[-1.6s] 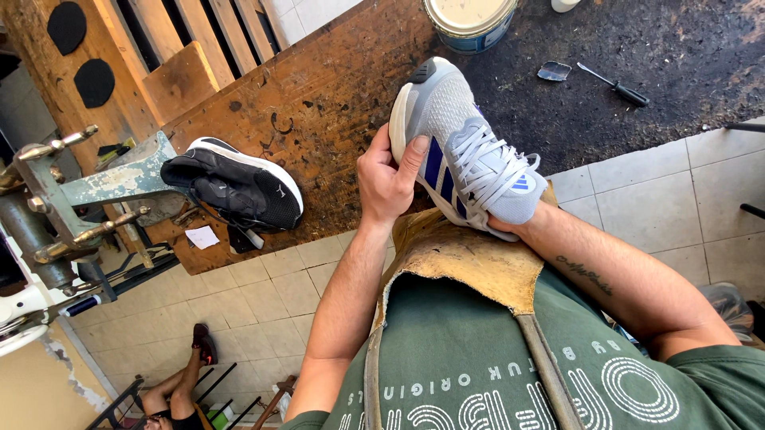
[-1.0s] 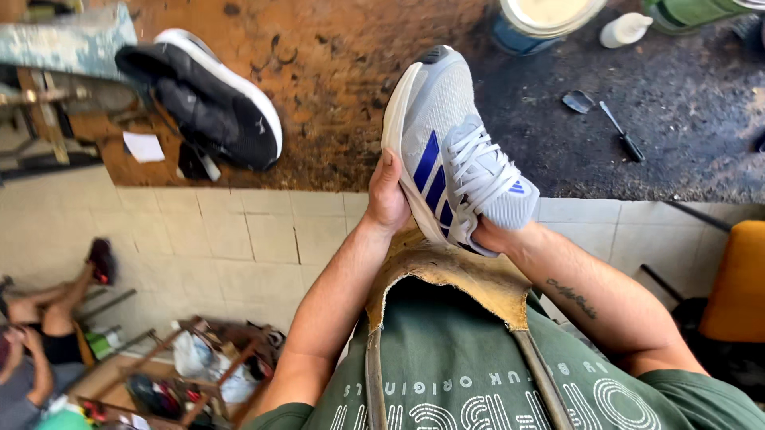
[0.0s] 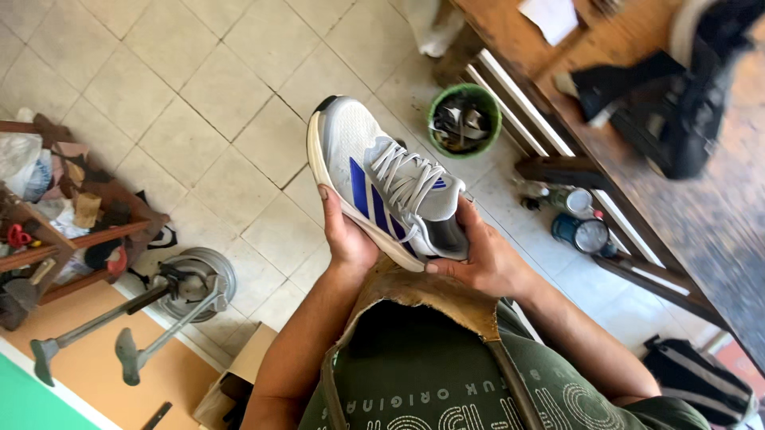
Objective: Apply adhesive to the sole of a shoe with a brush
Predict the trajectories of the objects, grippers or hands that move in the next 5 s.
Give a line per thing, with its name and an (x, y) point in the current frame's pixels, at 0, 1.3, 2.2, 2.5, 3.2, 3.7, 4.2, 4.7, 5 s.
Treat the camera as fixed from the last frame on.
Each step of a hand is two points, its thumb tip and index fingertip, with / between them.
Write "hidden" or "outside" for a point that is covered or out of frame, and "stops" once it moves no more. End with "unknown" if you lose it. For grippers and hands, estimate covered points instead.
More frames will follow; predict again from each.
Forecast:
grey sneaker with blue stripes: (382, 185) (472, 126) (350, 124) (350, 124) (350, 124) hidden hidden hidden hidden
left hand: (323, 189)/(347, 155) (348, 289)/(346, 277) (381, 352)/(383, 338) (370, 340)/(368, 325) (390, 336)/(389, 321) (387, 306)/(387, 285) (406, 312)/(410, 281) (370, 321)/(368, 292) (358, 329)/(359, 301)
right hand: (423, 269)/(447, 183) (476, 167)/(508, 129) (458, 205)/(464, 192) (475, 245)/(476, 239) (544, 329)/(551, 324) (530, 397)/(537, 395) (543, 349)/(545, 342) (537, 327)/(541, 322) (554, 305)/(558, 299)

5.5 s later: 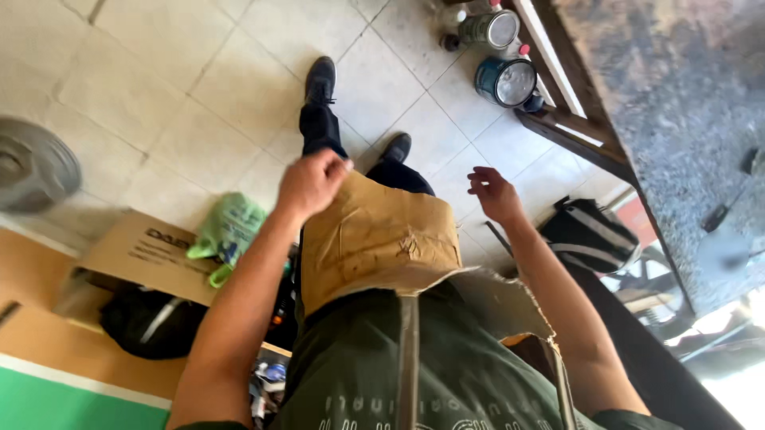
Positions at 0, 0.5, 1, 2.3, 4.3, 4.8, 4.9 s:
thin dark-handled brush: hidden hidden hidden hidden hidden (297, 194) (292, 209)
left hand: (349, 164)/(340, 168) (351, 209)/(338, 212) (277, 266)/(267, 276) (255, 300)/(247, 308) (227, 226)/(238, 224) (175, 221)/(179, 215) (162, 197)/(162, 189)
right hand: (472, 177)/(473, 168) (501, 135)/(507, 129) (637, 100)/(644, 104) (734, 46)/(738, 36) outside (311, 158)/(306, 176) (300, 173)/(297, 198)

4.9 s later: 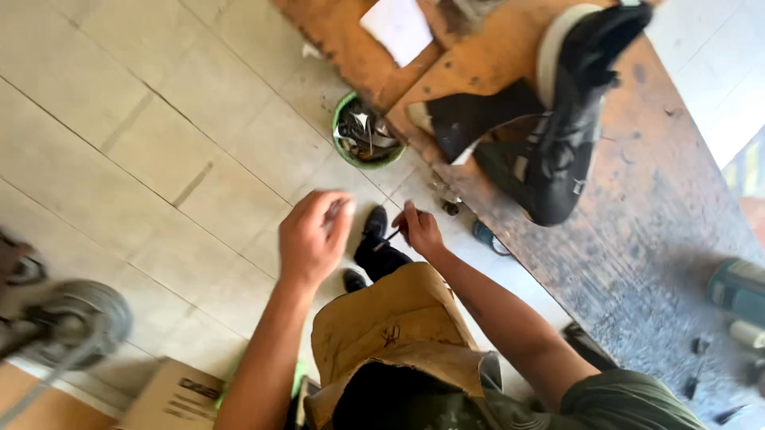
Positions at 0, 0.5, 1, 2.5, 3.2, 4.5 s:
black and grey sole piece: (466, 121) (319, 124) (342, 169) (371, 178) (369, 205) (376, 193)
thin dark-handled brush: (390, 236) (417, 235) (418, 202) (415, 192) stops
left hand: (354, 205)/(352, 198) (298, 158)/(298, 140) (297, 195)/(315, 182) (349, 207)/(355, 206) (350, 218)/(349, 234) (353, 208)/(352, 225)
right hand: (409, 205)/(393, 227) (421, 240)/(414, 231) (439, 200)/(421, 195) (416, 190)/(407, 191) (418, 190)/(405, 194) (420, 195)/(409, 197)

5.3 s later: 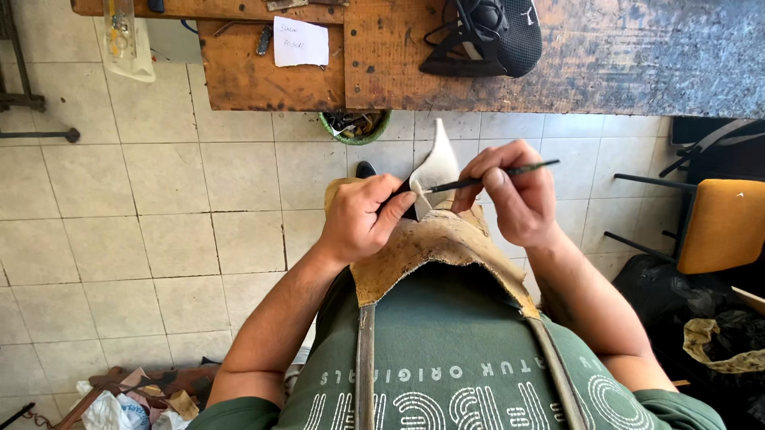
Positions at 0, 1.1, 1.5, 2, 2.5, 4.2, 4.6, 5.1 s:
black and grey sole piece: (432, 172) (433, 186) (428, 227) (423, 221) (365, 13) outside stops
thin dark-handled brush: (488, 177) (491, 188) (471, 195) (498, 188) (577, 179) hidden outside outside
left hand: (409, 194)/(398, 207) (410, 198)/(396, 216) (413, 221)/(405, 238) (390, 211)/(394, 226) (364, 57)/(344, 23) outside/(763, 126) outside outside
right hand: (492, 176)/(477, 174) (493, 184)/(483, 179) (485, 184)/(470, 180) (524, 166)/(519, 158) (597, 186)/(595, 171) unknown

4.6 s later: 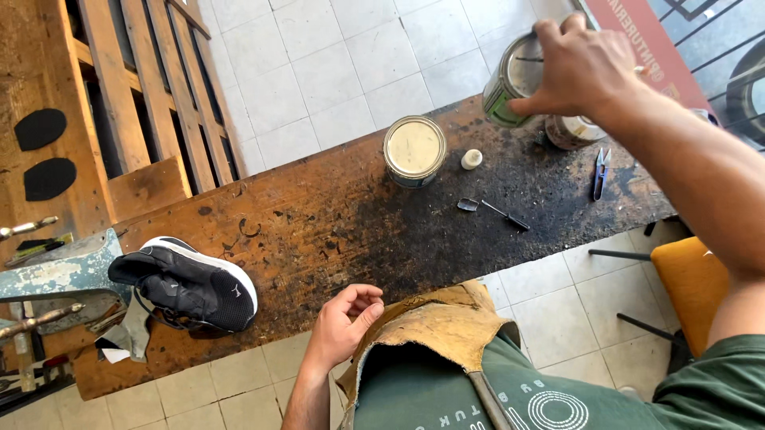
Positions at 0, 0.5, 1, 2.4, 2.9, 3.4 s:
thin dark-handled brush: (637, 69) (507, 149) (426, 200) hidden hidden (533, 271)
green adhesive can: (513, 88) (418, 227) (377, 247) (364, 253) (379, 250) (379, 250)
round metal can lid: (530, 66) (434, 220) (384, 235) (534, 149) (508, 209) hidden
left hand: (381, 305)/(381, 293) (443, 273)/(368, 213) (413, 268)/(351, 235) (393, 270)/(341, 237) (256, 289)/(240, 271) (162, 302)/(132, 283)
right hand: (501, 113)/(537, 26) (450, 266)/(393, 186) (408, 276)/(360, 231) (514, 189)/(537, 147) unknown

